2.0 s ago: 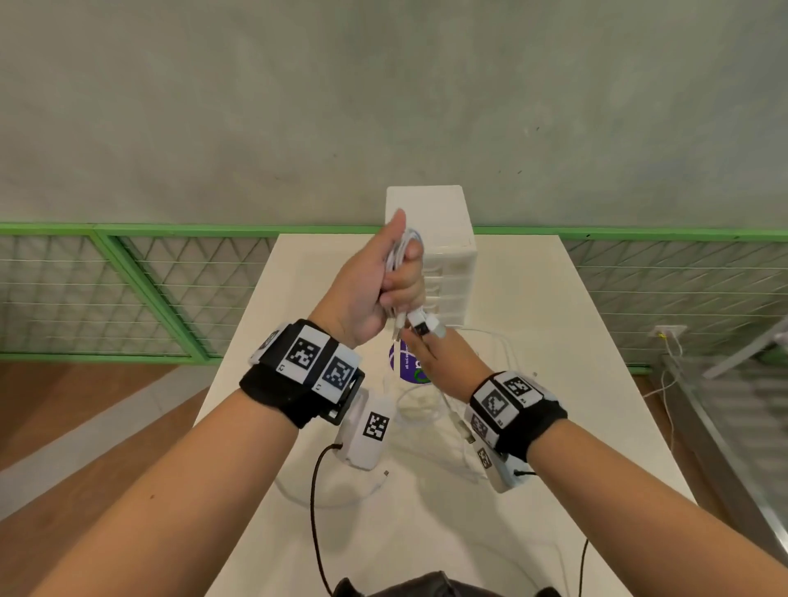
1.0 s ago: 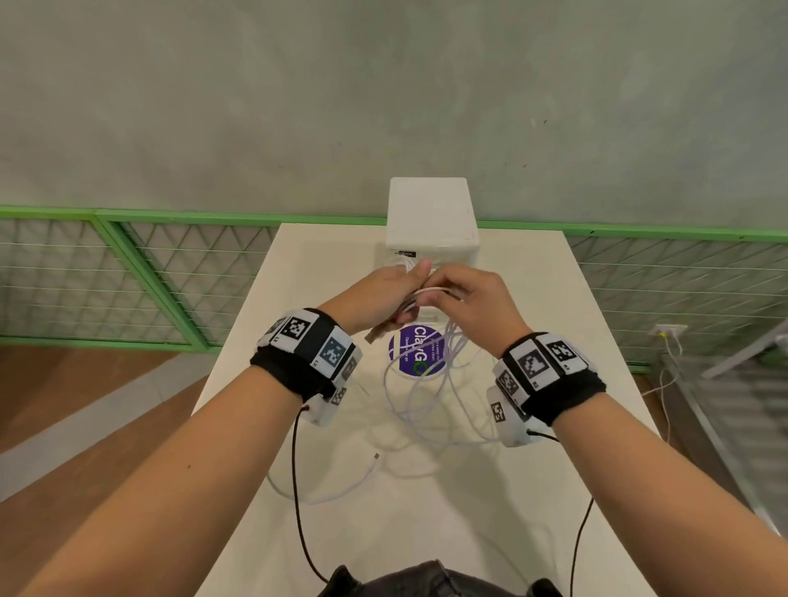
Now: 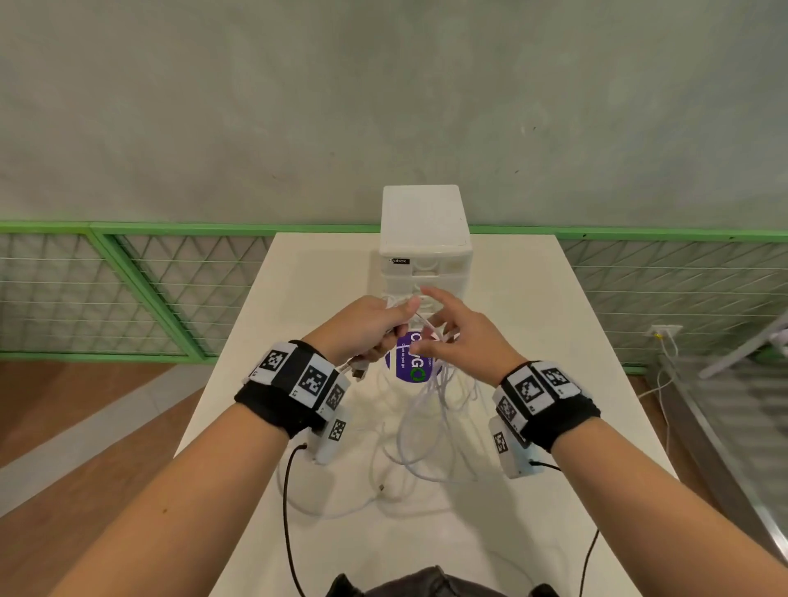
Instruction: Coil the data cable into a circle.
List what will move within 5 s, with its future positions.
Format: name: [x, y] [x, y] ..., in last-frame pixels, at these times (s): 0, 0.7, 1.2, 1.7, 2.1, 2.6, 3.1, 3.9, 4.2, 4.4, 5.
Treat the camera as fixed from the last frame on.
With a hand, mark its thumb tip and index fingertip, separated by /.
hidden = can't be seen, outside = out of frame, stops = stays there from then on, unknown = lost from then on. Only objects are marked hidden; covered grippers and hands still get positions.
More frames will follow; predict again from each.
white data cable: [425, 338] [421, 347] [412, 357] [396, 339] [409, 359] [403, 316] [351, 242] [407, 297] [411, 270] [399, 267] [422, 316]
left hand: [420, 294]/[399, 332] [386, 315]/[362, 323] [387, 316]/[367, 321] [395, 328]/[394, 321] [353, 343]/[351, 341] [409, 305]/[404, 298] [353, 216]/[340, 210] [415, 269]/[401, 285] [443, 265]/[428, 293] [413, 248]/[396, 284] [443, 285]/[430, 332]
right hand: [411, 342]/[418, 292] [488, 323]/[485, 329] [510, 330]/[495, 297] [439, 349]/[436, 326] [514, 280]/[504, 283] [408, 365]/[406, 363] [498, 410]/[501, 417] [430, 286]/[439, 243] [415, 296]/[407, 293] [434, 290]/[433, 296] [438, 306]/[432, 302]

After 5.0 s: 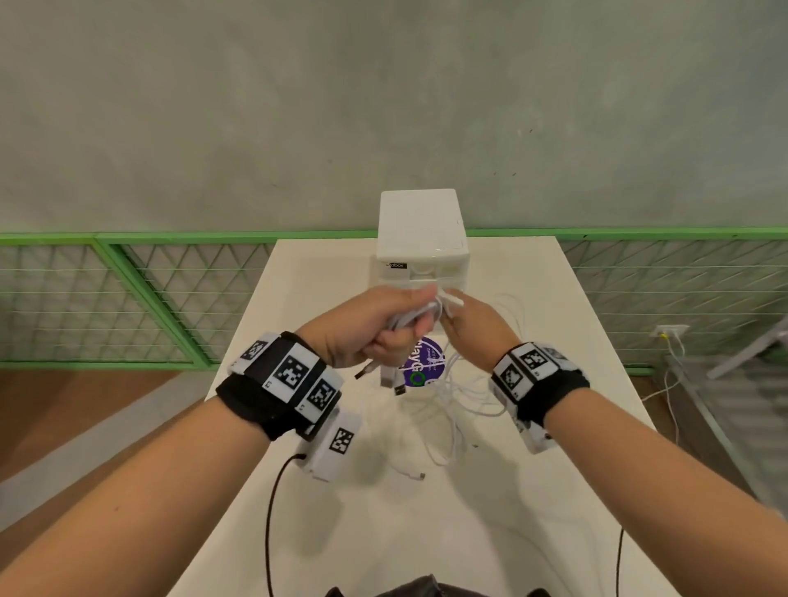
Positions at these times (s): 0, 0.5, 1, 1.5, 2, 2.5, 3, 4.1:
white data cable: [416, 320] [365, 270] [339, 249] [425, 351] [432, 310] [409, 277] [405, 266] [407, 333]
left hand: [434, 289]/[422, 336] [320, 208]/[369, 238] [354, 234]/[367, 261] [443, 315]/[434, 372] [421, 262]/[427, 318] [395, 226]/[413, 286] [368, 209]/[422, 262] [396, 305]/[383, 348]
right hand: [433, 310]/[428, 306] [426, 378]/[433, 389] [426, 374]/[415, 372] [466, 321]/[449, 314] [486, 326]/[473, 331] [500, 342]/[499, 302] [423, 348]/[418, 361] [451, 338]/[438, 337]

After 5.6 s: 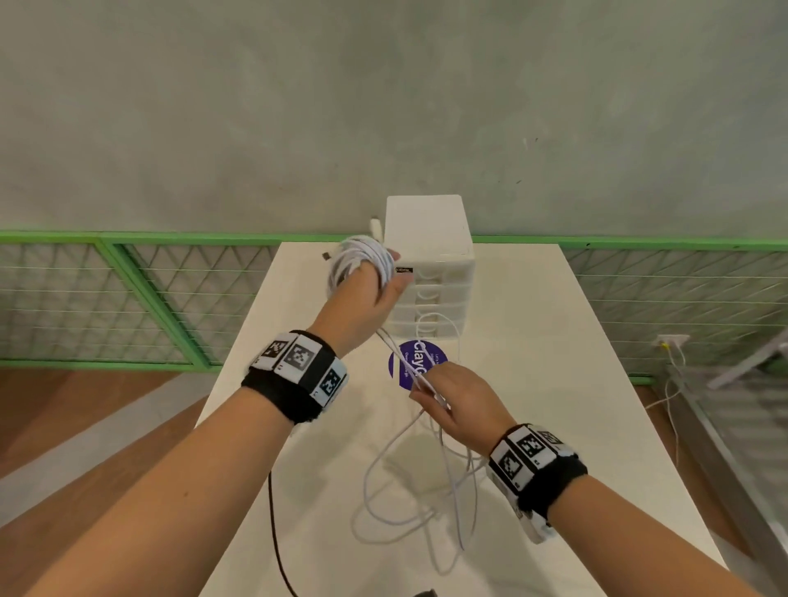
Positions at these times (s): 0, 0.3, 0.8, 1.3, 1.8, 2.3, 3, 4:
white data cable: [363, 259] [412, 350] [384, 322] [376, 311] [333, 242] [362, 249] [432, 310] [406, 304]
left hand: [408, 272]/[394, 285] [445, 383]/[412, 382] [376, 300]/[358, 323] [376, 298]/[367, 314] [352, 234]/[341, 250] [386, 250]/[376, 260] [455, 326]/[438, 346] [391, 248]/[413, 292]
right hand: [413, 390]/[421, 393] [446, 354]/[445, 356] [504, 343]/[494, 358] [507, 354]/[498, 343] [457, 381]/[448, 385] [471, 319]/[500, 276] [467, 282]/[456, 282] [410, 356]/[423, 364]

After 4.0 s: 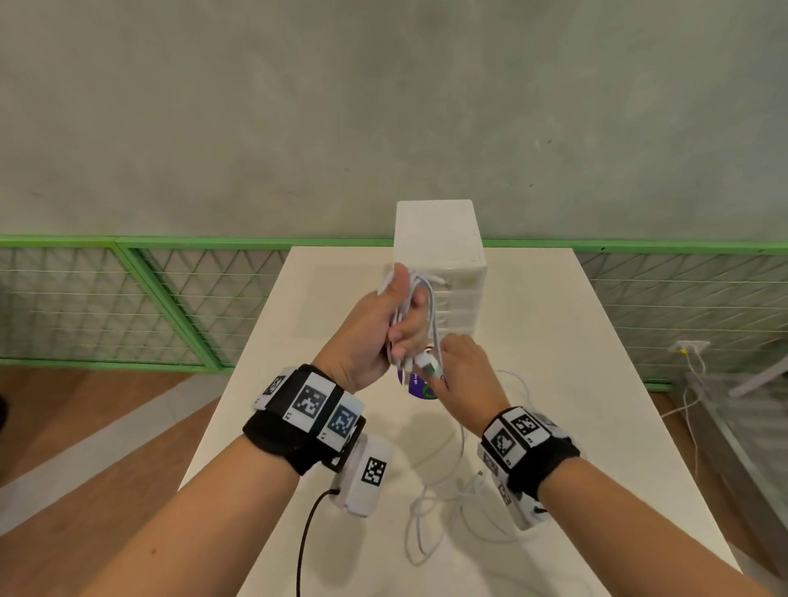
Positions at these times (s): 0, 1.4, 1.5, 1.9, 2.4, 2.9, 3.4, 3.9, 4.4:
white data cable: [415, 314] [442, 323] [434, 298] [378, 235] [414, 323] [374, 296] [351, 273] [357, 275] [395, 290]
left hand: [400, 260]/[422, 304] [454, 282]/[458, 338] [431, 250]/[455, 306] [373, 188]/[395, 205] [453, 352]/[412, 351] [402, 308]/[379, 322] [376, 280]/[362, 296] [382, 282]/[369, 301] [420, 293]/[407, 312]
right hand: [419, 366]/[432, 374] [456, 327]/[443, 314] [446, 335]/[436, 329] [429, 394]/[431, 408] [455, 343]/[449, 351] [499, 355]/[490, 364] [538, 392]/[526, 400] [537, 402]/[545, 408] [464, 311]/[458, 294]

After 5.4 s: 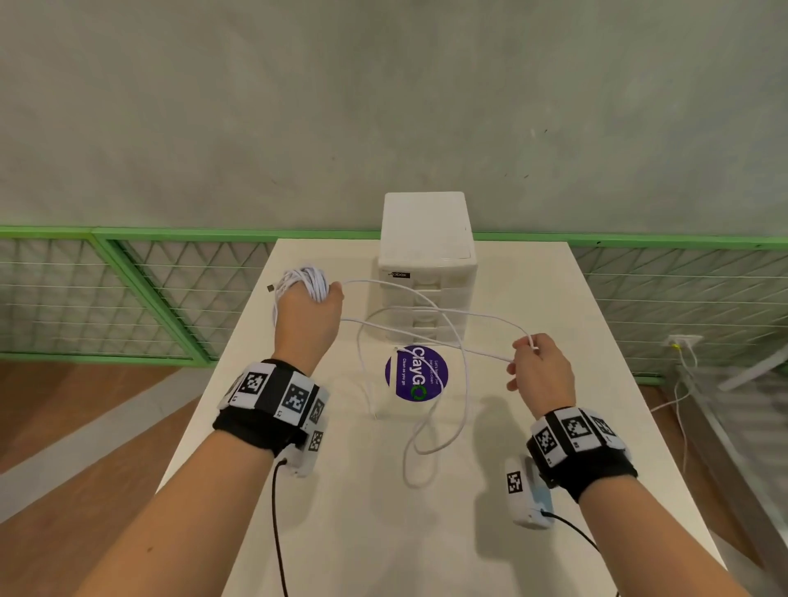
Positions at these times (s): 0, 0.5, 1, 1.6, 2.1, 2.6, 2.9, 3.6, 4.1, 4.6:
white data cable: [315, 286] [314, 289] [320, 291] [339, 284] [356, 296] [370, 290] [412, 350] [365, 245] [358, 282] [401, 339]
left hand: [336, 284]/[323, 300] [338, 290]/[331, 304] [346, 292]/[340, 306] [366, 286]/[358, 302] [384, 299]/[369, 319] [389, 301]/[374, 313] [449, 360]/[418, 386] [375, 202]/[394, 208] [404, 278]/[395, 301] [428, 315]/[429, 350]
right hand: [524, 349]/[513, 344] [540, 408]/[552, 387] [522, 407]/[527, 373] [495, 405]/[473, 401] [459, 338]/[488, 297] [420, 349]/[432, 291] [455, 321]/[435, 304] [387, 378]/[381, 369] [406, 345]/[400, 340] [445, 335]/[421, 296]

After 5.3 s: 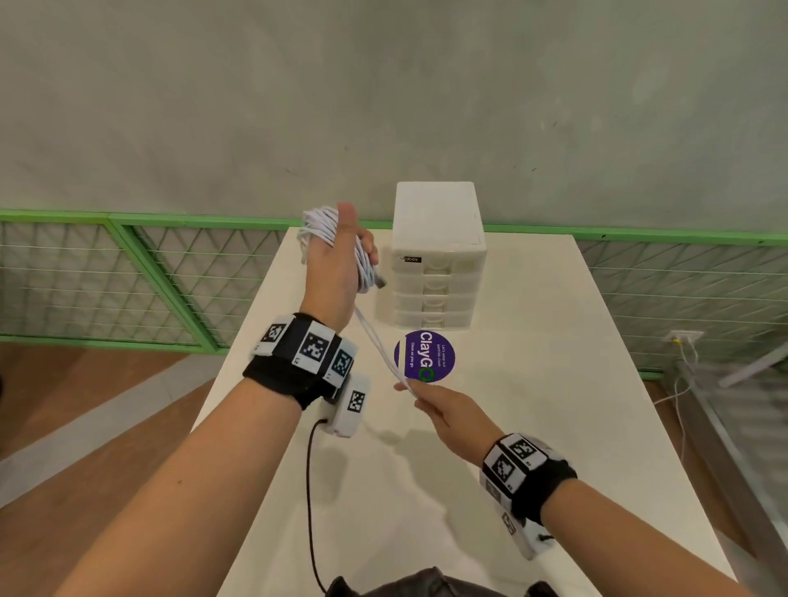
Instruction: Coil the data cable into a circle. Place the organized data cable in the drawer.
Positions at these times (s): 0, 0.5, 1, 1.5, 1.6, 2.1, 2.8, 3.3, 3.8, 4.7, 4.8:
white data cable: [342, 244] [409, 340] [405, 324] [402, 304] [404, 299] [461, 293] [493, 293] [489, 290] [481, 294] [477, 297] [480, 303]
translucent plastic drawer: [433, 320] [433, 320] [433, 320] [433, 320] [433, 320] [433, 320] [433, 320] [431, 322] [429, 327] [429, 353] [430, 352]
left hand: [345, 204]/[364, 237] [422, 286]/[435, 352] [435, 324]/[421, 342] [425, 289]/[415, 305] [428, 267]/[418, 295] [461, 227]/[469, 288] [429, 295]/[434, 303] [434, 328]/[436, 327] [433, 330]/[436, 333] [441, 386]/[437, 394] [441, 386]/[436, 397]
right hand: [417, 400]/[396, 385] [453, 306]/[428, 288] [437, 277]/[402, 280] [419, 256]/[413, 251] [423, 251]/[417, 250] [479, 237]/[469, 256] [486, 237]/[491, 230] [471, 243]/[480, 231] [470, 247]/[481, 236] [472, 246]/[482, 236] [483, 253]/[486, 258]

